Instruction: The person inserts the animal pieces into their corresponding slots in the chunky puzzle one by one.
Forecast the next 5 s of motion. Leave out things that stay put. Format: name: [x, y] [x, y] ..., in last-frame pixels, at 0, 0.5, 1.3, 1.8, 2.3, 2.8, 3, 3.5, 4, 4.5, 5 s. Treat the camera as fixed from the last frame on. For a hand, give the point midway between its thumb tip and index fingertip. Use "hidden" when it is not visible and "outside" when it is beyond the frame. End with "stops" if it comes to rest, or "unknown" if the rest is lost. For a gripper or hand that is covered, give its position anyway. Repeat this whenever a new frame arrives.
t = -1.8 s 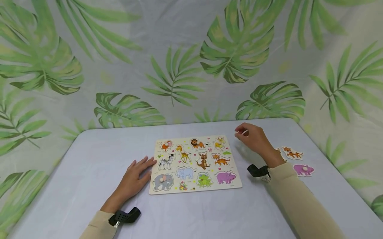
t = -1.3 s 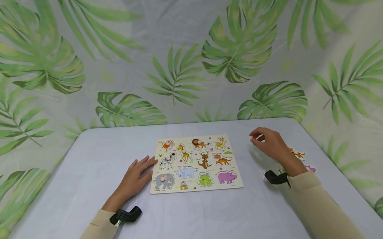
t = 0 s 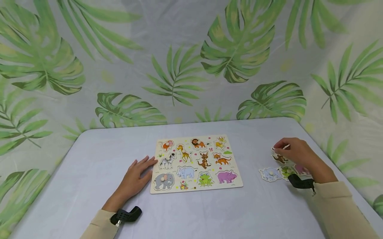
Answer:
brown kangaroo puzzle piece: [279, 157] [279, 157] [279, 156] [277, 154] [273, 151] [264, 148] [257, 146] [238, 143] [220, 143] [211, 144] [208, 149]
right hand: [275, 150] [278, 152] [278, 154] [277, 152] [273, 150] [264, 147] [258, 144] [238, 141] [221, 141] [212, 142] [209, 147]

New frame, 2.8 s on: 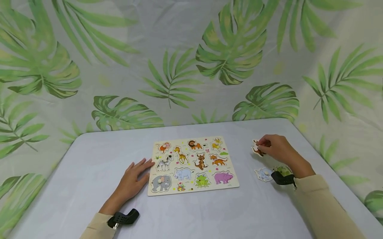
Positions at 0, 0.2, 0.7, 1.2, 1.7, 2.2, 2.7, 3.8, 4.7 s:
brown kangaroo puzzle piece: [259, 148] [252, 146] [234, 143] [216, 143] [208, 145] [204, 150] [202, 158] [201, 161] [201, 161]
right hand: [259, 147] [253, 145] [234, 141] [217, 142] [208, 143] [206, 148] [206, 154] [203, 159] [202, 160]

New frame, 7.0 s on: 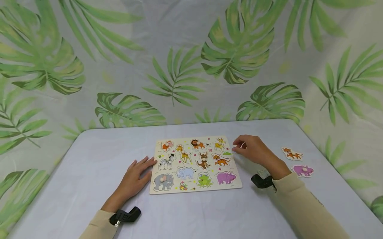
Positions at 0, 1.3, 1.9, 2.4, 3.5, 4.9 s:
right hand: [235, 147] [266, 144] [277, 143] [286, 142] [291, 152] [288, 149]

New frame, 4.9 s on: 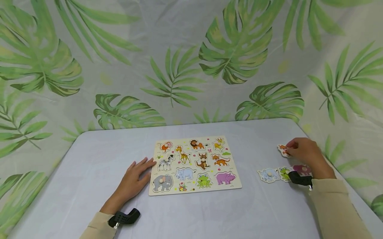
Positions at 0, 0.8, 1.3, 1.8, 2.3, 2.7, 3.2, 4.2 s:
orange tiger puzzle piece: [286, 151] [260, 148] [246, 150] [236, 148] [225, 146] [222, 150] [220, 157] [220, 160]
right hand: [287, 149] [261, 146] [247, 148] [237, 147] [226, 146] [223, 149] [221, 153] [221, 158]

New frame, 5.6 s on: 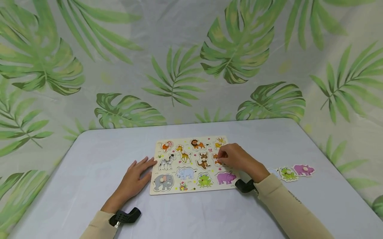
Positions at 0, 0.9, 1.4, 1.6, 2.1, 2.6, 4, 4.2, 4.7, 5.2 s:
right hand: [220, 160] [225, 151] [233, 150] [238, 151] [251, 155] [261, 158] [266, 168] [266, 170] [269, 175] [270, 174]

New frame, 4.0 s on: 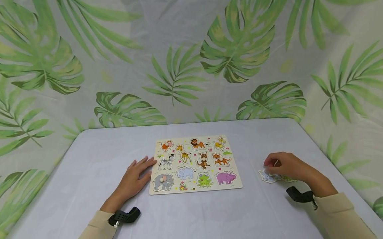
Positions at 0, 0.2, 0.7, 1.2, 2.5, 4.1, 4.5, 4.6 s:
light blue rhino puzzle piece: [269, 175] [269, 175] [269, 176] [269, 176] [257, 170] [221, 157] [208, 156] [205, 156]
right hand: [266, 168] [267, 171] [269, 175] [270, 175] [260, 168] [222, 156] [210, 156] [208, 156]

